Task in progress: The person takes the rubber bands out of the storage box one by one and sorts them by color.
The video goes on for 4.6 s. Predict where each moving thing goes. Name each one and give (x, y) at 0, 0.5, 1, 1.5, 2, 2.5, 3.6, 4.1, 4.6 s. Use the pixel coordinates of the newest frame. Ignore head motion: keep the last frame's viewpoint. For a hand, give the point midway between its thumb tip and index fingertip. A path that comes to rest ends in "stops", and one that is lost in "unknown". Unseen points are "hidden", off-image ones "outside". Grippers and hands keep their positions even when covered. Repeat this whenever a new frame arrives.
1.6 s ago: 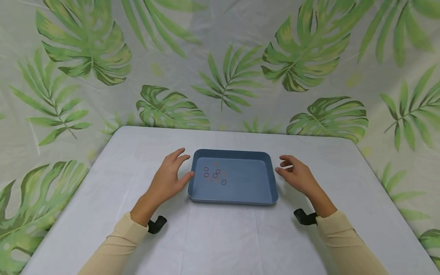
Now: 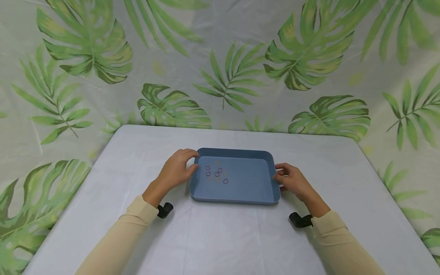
small orange rubber band: (219, 164) (219, 164) (219, 164) (219, 164) (220, 163) (218, 163) (222, 155) (202, 153) (176, 153)
left hand: (203, 160) (218, 150) (220, 155) (221, 158) (222, 160) (222, 162) (225, 158) (204, 154) (180, 155)

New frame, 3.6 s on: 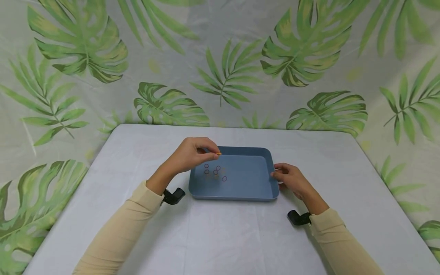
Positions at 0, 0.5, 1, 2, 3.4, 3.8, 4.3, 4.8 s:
small orange rubber band: (219, 154) (198, 152) (173, 153) (180, 156) (178, 160) stops
left hand: (222, 156) (201, 153) (178, 154) (184, 155) (182, 158) (181, 157) (185, 146) (201, 150)

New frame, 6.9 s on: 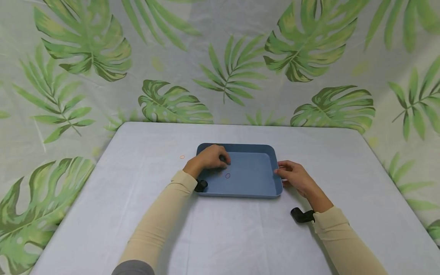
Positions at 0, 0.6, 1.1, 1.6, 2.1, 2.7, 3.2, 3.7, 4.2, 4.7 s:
small orange rubber band: (228, 167) (228, 167) (230, 153) (230, 151) (222, 157) (188, 157) (179, 157) (178, 155) stops
left hand: (231, 165) (231, 167) (233, 153) (234, 152) (225, 158) (192, 157) (182, 157) (181, 154) stops

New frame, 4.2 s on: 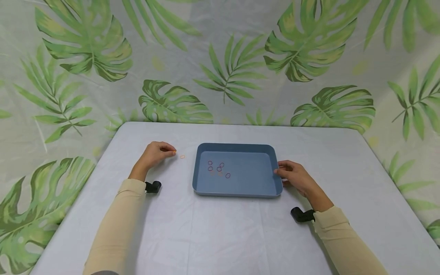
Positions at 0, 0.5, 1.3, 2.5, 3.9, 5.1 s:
left hand: (179, 152) (180, 154) (181, 155) (181, 154) (218, 165) (218, 171)

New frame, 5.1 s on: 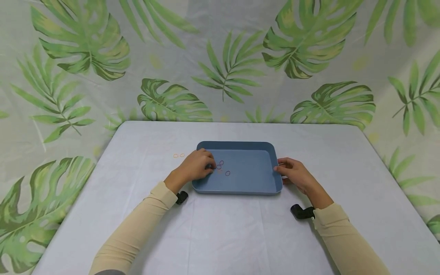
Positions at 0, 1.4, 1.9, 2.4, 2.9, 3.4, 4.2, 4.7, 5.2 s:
small orange rubber band: (213, 170) (216, 159) (201, 154) (174, 153) (166, 153) (166, 153) (169, 156) stops
left hand: (218, 170) (220, 160) (204, 156) (177, 153) (170, 154) (169, 153) (173, 153) stops

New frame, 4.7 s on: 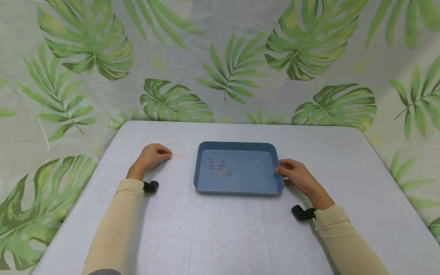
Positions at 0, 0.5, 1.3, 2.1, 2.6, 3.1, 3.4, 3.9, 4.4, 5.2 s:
small orange rubber band: (222, 171) (222, 171) (222, 171) (222, 171) (222, 171) (223, 171) (223, 171) (224, 161) (218, 164) (194, 166)
left hand: (175, 154) (176, 155) (200, 145) (224, 167) (226, 170) (226, 171) (226, 172) (227, 161) (221, 163) (197, 165)

